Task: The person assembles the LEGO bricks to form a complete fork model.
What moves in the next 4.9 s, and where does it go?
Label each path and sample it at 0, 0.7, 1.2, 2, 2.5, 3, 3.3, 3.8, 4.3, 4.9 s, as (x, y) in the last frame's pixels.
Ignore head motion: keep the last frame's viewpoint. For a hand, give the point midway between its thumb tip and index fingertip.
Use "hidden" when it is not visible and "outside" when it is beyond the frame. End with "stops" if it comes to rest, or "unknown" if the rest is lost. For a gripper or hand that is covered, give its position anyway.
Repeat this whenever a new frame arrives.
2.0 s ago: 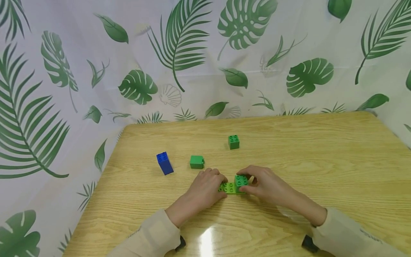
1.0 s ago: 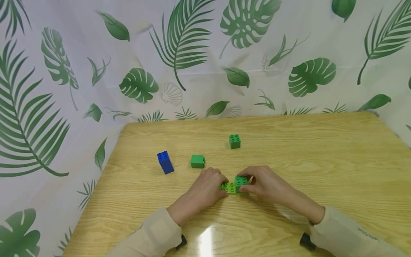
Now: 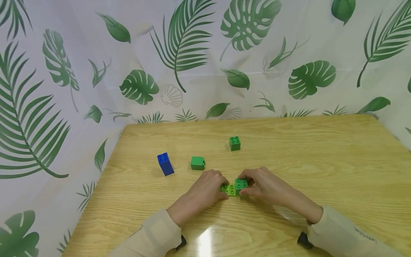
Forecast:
green 2x2 brick: (235, 143) (235, 143) (235, 143) (235, 143) (235, 143) (235, 143) (236, 144) (238, 146) (245, 152) (246, 161)
right hand: (242, 182) (242, 182) (242, 170) (247, 143) (240, 138) (239, 139) (241, 141) (243, 142) (247, 147) (249, 156)

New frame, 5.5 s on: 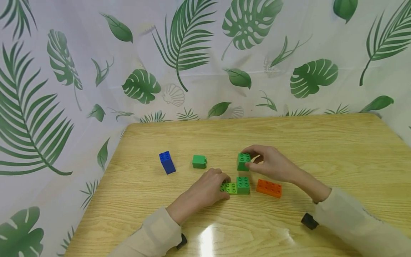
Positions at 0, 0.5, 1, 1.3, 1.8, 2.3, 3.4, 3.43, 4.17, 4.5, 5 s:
green 2x2 brick: (243, 162) (237, 165) (229, 174) (226, 178) (226, 182) (226, 183) stops
long lime green plate: (227, 188) (226, 188) (226, 189) (226, 190) (224, 192) (222, 192) (219, 189) stops
left hand: (234, 184) (224, 179) (216, 182) (216, 183) (221, 181) stops
right hand: (247, 158) (241, 159) (233, 168) (230, 172) (231, 176) (229, 178) stops

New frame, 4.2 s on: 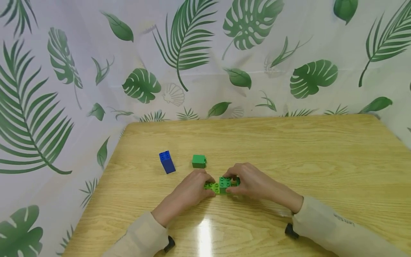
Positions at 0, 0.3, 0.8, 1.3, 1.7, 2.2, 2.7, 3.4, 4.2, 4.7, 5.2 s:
green 2x2 brick: (199, 161) (199, 161) (199, 161) (199, 161) (199, 161) (199, 161) (199, 161) (200, 161) (199, 161) (203, 166) (205, 173)
left hand: (221, 183) (221, 183) (219, 183) (219, 183) (219, 183) (215, 170) (208, 157) (210, 155) (211, 155) (211, 158) (212, 166)

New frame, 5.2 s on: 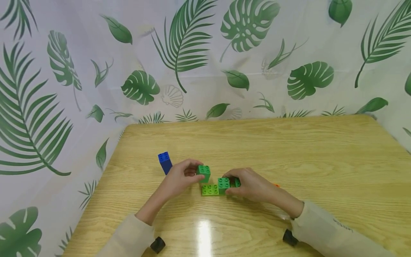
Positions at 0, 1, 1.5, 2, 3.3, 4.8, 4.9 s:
green 2x2 brick: (204, 173) (206, 183) stops
left hand: (211, 167) (213, 177) (213, 180) stops

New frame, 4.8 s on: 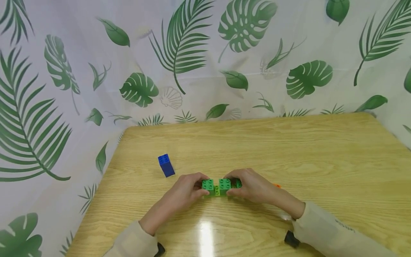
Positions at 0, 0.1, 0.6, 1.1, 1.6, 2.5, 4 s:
orange 2x4 plate: (278, 186) (278, 186) (278, 186) (278, 186) (278, 186) (278, 186) (262, 204)
right hand: (230, 182) (230, 182) (230, 182) (231, 179) (244, 175) (271, 178) (264, 199)

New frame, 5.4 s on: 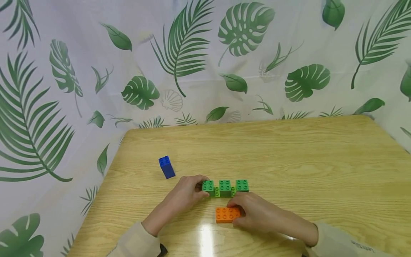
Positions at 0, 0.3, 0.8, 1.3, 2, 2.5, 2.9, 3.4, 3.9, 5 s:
green 2x2 brick: (242, 186) (242, 186) (242, 186) (242, 186) (242, 187) (242, 187) (242, 188) (242, 187) (244, 186) (245, 205)
green 2x2 brick: (225, 188) (225, 188) (225, 188) (225, 188) (225, 188) (225, 188) (225, 188) (224, 188) (225, 187) (225, 207)
green 2x2 brick: (208, 188) (208, 188) (208, 188) (208, 188) (208, 188) (208, 188) (208, 188) (208, 188) (207, 186) (206, 208)
long lime green plate: (225, 195) (225, 195) (225, 195) (225, 195) (225, 195) (225, 195) (225, 195) (224, 196) (225, 195) (225, 215)
left hand: (216, 184) (216, 184) (216, 184) (216, 184) (216, 184) (216, 184) (216, 184) (216, 183) (216, 182) (215, 203)
right hand: (233, 209) (232, 210) (233, 210) (241, 191) (242, 183) (242, 185) (242, 186) (242, 186) (243, 185) (244, 203)

